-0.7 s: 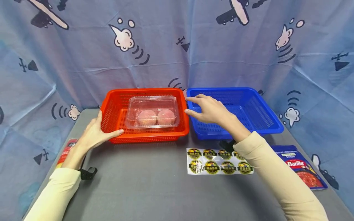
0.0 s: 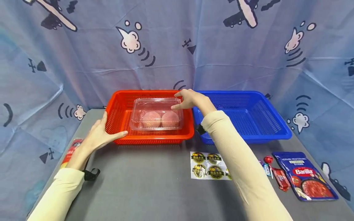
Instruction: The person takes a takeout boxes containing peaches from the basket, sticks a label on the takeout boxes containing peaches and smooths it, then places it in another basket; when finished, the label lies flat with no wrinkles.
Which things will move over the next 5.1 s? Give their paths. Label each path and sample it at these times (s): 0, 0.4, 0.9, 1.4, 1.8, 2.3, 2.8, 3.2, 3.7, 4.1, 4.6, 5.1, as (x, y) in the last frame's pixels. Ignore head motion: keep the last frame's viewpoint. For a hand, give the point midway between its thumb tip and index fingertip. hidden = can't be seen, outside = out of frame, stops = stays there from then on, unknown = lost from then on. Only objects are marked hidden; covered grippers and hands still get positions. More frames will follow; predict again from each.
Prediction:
clear plastic box of peaches: (157, 115) (157, 115) (153, 116) (152, 116) (148, 114) (144, 112) (143, 111) (146, 104) (152, 109) (156, 130) (157, 156) (155, 171)
right hand: (179, 103) (179, 106) (176, 109) (177, 116) (174, 113) (168, 106) (168, 102) (176, 96) (190, 102) (198, 126) (199, 151) (192, 166)

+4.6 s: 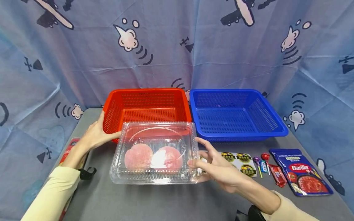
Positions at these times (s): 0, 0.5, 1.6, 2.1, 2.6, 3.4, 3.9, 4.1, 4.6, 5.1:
clear plastic box of peaches: (156, 154) (154, 169) stops
left hand: (119, 119) (120, 119) (121, 118) (122, 118) (120, 119) (136, 158) (143, 166) (145, 167) stops
right hand: (197, 148) (190, 163) (188, 167) (190, 167) (197, 163) (205, 162) (205, 168) stops

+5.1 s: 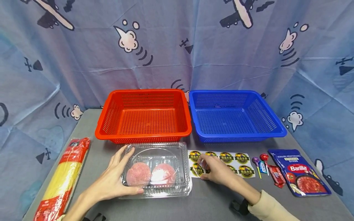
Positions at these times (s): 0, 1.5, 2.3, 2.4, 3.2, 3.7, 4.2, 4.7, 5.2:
round black and yellow label: (198, 169) (197, 168) (196, 151) (191, 149) (154, 159) (153, 161) stops
right hand: (205, 171) (202, 169) (201, 152) (197, 151) (160, 161) (158, 164) (154, 164) (152, 169) (156, 165)

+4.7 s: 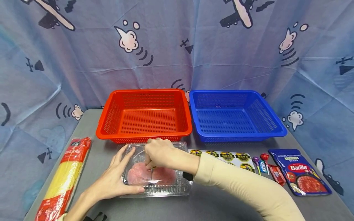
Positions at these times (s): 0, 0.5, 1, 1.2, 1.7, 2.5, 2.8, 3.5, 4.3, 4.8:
right hand: (152, 168) (156, 164) (161, 162) (162, 163) (169, 167) (171, 166) (173, 167) (168, 168) (197, 144) (268, 120)

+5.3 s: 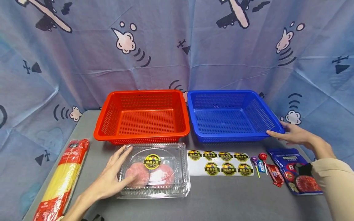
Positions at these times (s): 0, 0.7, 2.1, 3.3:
clear plastic box of peaches: (153, 171) (156, 172) (208, 111) (225, 115)
round black and yellow label: (152, 162) (155, 163) (208, 101) (229, 110)
left hand: (141, 160) (135, 165) (185, 107) (212, 109)

